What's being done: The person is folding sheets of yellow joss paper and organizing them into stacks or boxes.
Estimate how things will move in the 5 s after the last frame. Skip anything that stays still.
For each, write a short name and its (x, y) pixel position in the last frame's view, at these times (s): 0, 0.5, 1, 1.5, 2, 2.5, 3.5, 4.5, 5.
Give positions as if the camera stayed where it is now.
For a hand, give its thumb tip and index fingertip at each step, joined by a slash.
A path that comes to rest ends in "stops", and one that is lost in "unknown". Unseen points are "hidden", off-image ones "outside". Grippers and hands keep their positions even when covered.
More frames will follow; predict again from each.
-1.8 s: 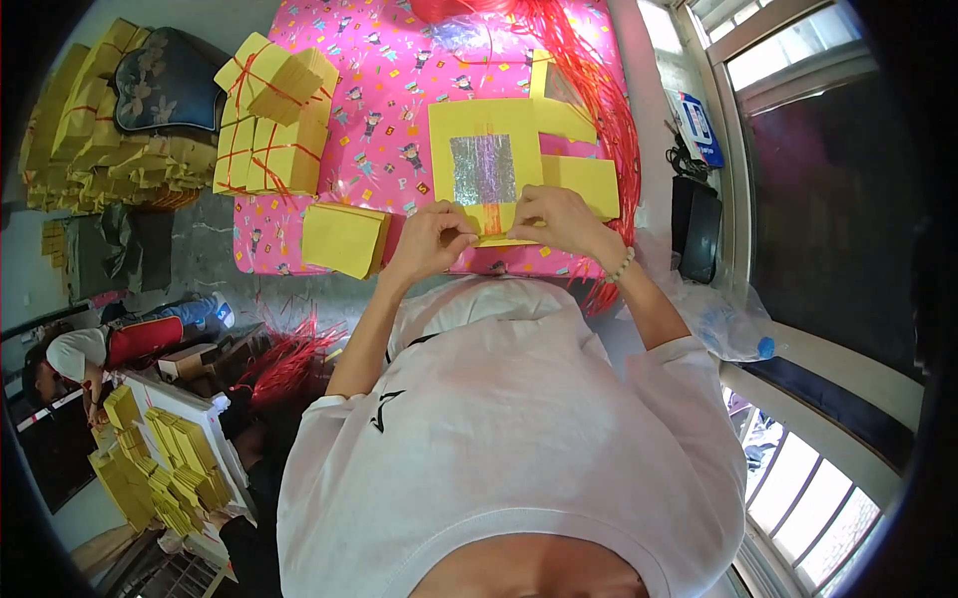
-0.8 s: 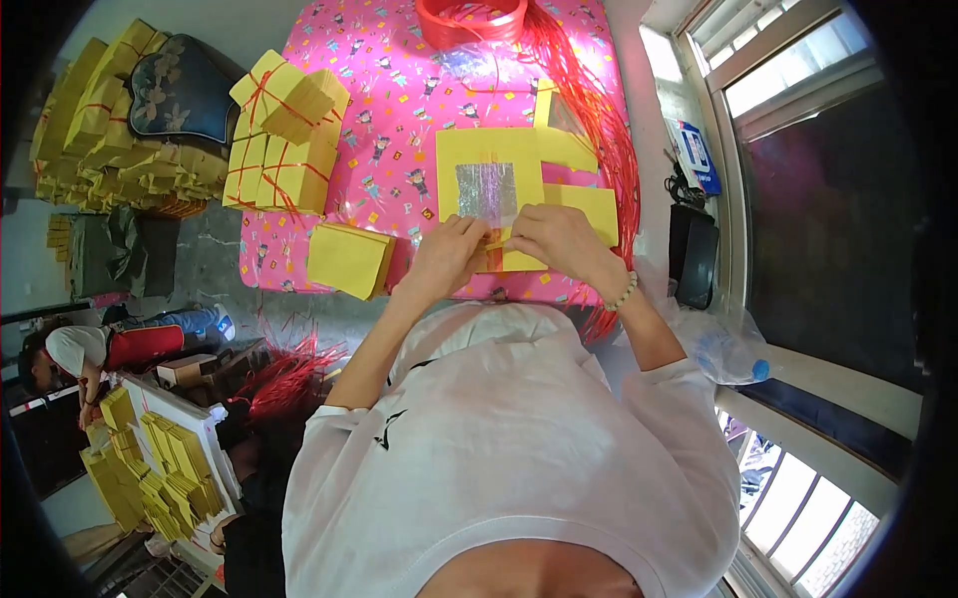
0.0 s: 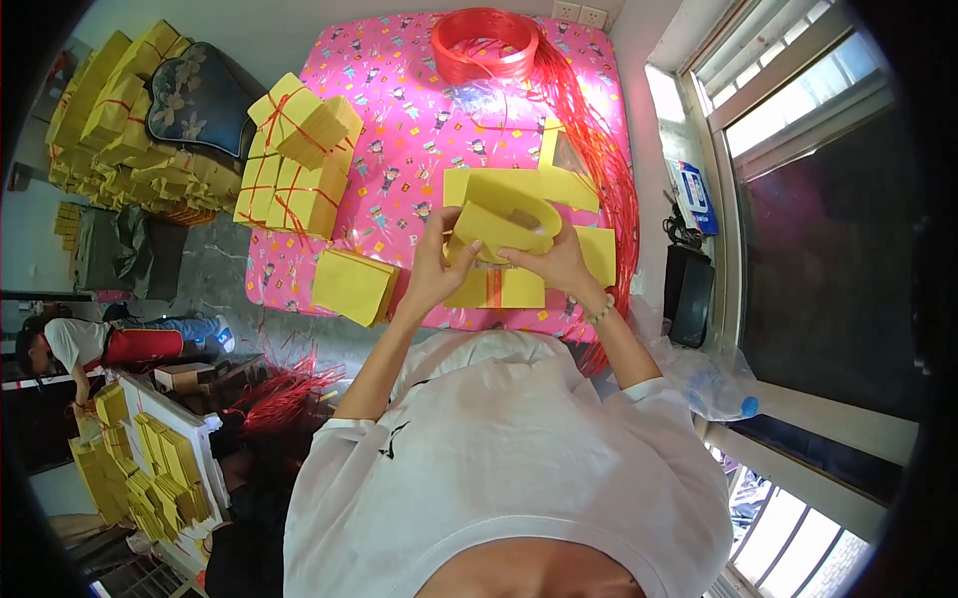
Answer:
bunch of yellow joss paper sheets: (504, 218) (500, 219) (508, 219) (507, 222) (509, 220) (511, 218) (511, 223) (498, 217) (483, 206)
left hand: (475, 243)/(469, 215) (481, 236)/(471, 197) (489, 208)/(493, 190) (491, 215)/(495, 192) (494, 219)/(492, 195) (489, 216)/(486, 190) (494, 215)/(493, 193) (478, 204)/(479, 182) (467, 200)/(463, 175)
right hand: (503, 253)/(515, 207) (502, 238)/(510, 208) (520, 202)/(516, 191) (518, 206)/(514, 191) (516, 214)/(518, 189) (524, 204)/(521, 190) (534, 209)/(524, 199) (523, 228)/(515, 239) (517, 247)/(511, 252)

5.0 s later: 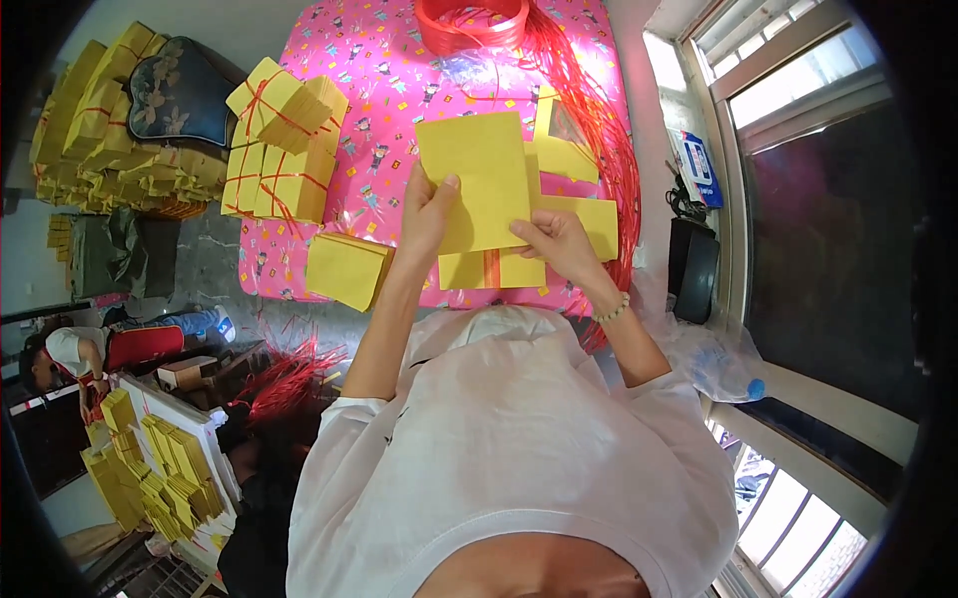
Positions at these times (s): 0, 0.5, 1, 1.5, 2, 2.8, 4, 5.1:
bunch of yellow joss paper sheets: (476, 182) (516, 215) (562, 223) (600, 221) (587, 228) stops
left hand: (459, 177)/(453, 151) (481, 201)/(478, 178) (511, 200)/(507, 174) (469, 209)/(465, 191) (475, 222)/(475, 204) (477, 288)/(475, 263) (478, 283)/(469, 274) (487, 276)/(490, 257)
right hand: (514, 224)/(507, 229) (544, 183)/(540, 192) (573, 197)/(567, 194) (620, 234)/(617, 233) (606, 241)/(608, 240) (582, 236)/(586, 228) (526, 274)/(527, 266) (525, 267)/(531, 262)

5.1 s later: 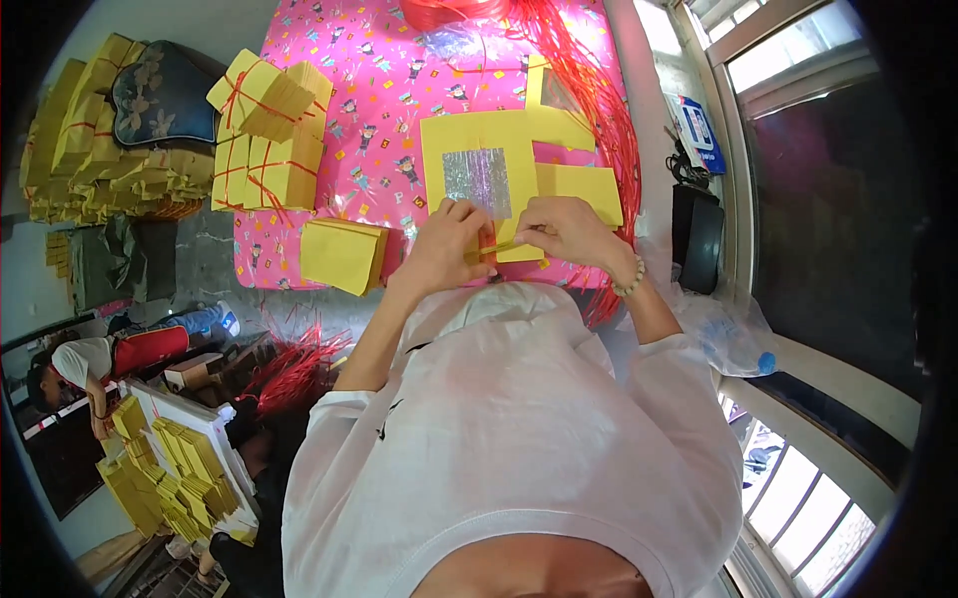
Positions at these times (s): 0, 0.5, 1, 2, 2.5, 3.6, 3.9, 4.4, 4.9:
bunch of yellow joss paper sheets: (479, 182) (493, 163) (505, 171) (515, 181) (518, 182) (526, 170) (540, 183) (536, 193) (530, 151)
left hand: (483, 252)/(485, 232) (463, 202)/(466, 174) (473, 185)/(447, 142) (487, 158)/(498, 150) (491, 159)/(499, 154) (501, 156)/(507, 138) (495, 172)/(505, 148) (497, 181)/(505, 150) (475, 175)/(476, 145)
right hand: (523, 241)/(528, 235) (517, 199)/(537, 140) (509, 206)/(513, 158) (536, 164)/(527, 153) (538, 164)/(533, 148) (544, 161)/(538, 145) (540, 193)/(540, 160) (538, 210)/(536, 177) (522, 188)/(532, 154)

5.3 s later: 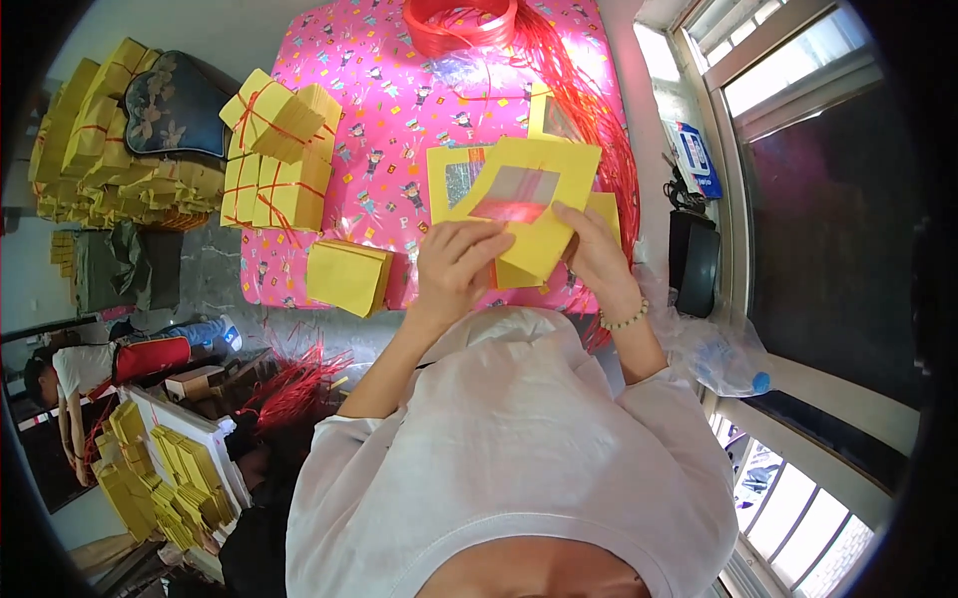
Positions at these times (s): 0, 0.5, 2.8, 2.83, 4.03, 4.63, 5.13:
bunch of yellow joss paper sheets: (527, 202) (492, 180) (496, 223) (496, 222) (487, 228) (482, 227) (474, 228)
single yellow joss sheet with silver foil: hidden hidden hidden hidden (525, 223) (520, 230) (610, 190)
left hand: (479, 251)/(503, 235) (516, 218)/(484, 188) (463, 156)/(460, 151) (466, 155)/(462, 149) (496, 191)/(477, 161) (492, 198)/(481, 204) (481, 211)/(470, 203)
right hand: (561, 208)/(543, 199) (537, 234)/(523, 184) (528, 214)/(525, 190) (525, 215)/(521, 193) (517, 212)/(509, 199) (517, 219)/(513, 202) (639, 175)/(635, 154)

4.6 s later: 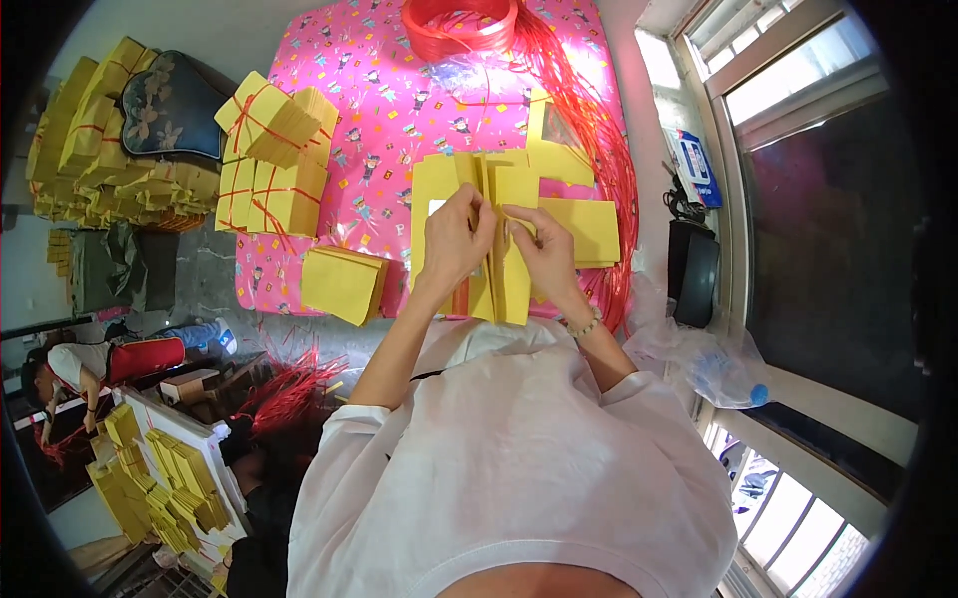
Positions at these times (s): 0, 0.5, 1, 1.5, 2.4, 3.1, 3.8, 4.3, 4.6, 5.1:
bunch of yellow joss paper sheets: (479, 236) (471, 237) (433, 240) (462, 239) (459, 228) (480, 230) stops
single yellow joss sheet with silver foil: (518, 239) (610, 201) (475, 244) hidden hidden hidden hidden hidden hidden hidden
left hand: (489, 207)/(478, 213) (478, 220)/(467, 212) (408, 215)/(403, 199) (498, 230)/(483, 184) (421, 217)/(418, 200) (465, 244)/(469, 217) (428, 243)/(413, 227) (434, 245)/(411, 222) (430, 241)/(416, 228) (428, 231)/(421, 221)
right hand: (515, 229)/(511, 211) (641, 186)/(638, 165) (510, 218)/(506, 201) (510, 225)/(506, 203) (554, 198)/(549, 180) (547, 196)/(546, 177) (541, 223)/(550, 196) (538, 231)/(552, 192) (543, 226)/(551, 198) (547, 216)/(553, 196)

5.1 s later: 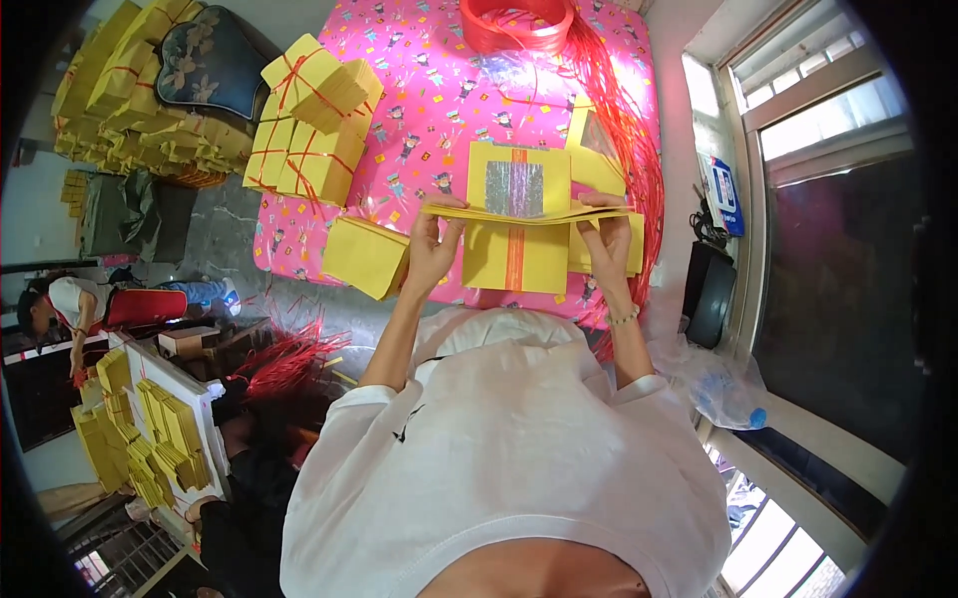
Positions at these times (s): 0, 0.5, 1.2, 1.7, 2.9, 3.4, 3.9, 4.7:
bunch of yellow joss paper sheets: (521, 217) (521, 214) (535, 218) (546, 203) (539, 203) (540, 202) (551, 208) (536, 215)
left hand: (464, 215)/(459, 203) (468, 217)/(465, 191) (524, 224)/(528, 193) (522, 209)/(510, 181) (528, 184)/(530, 171) (529, 185)/(531, 169) (534, 191)/(528, 157) (518, 192)/(521, 164)
right hand: (582, 218)/(590, 199) (584, 208)/(587, 179) (550, 216)/(544, 192) (551, 224)/(567, 187) (556, 188)/(548, 177) (556, 192)/(554, 170) (573, 199)/(571, 177) (587, 186)/(574, 197)

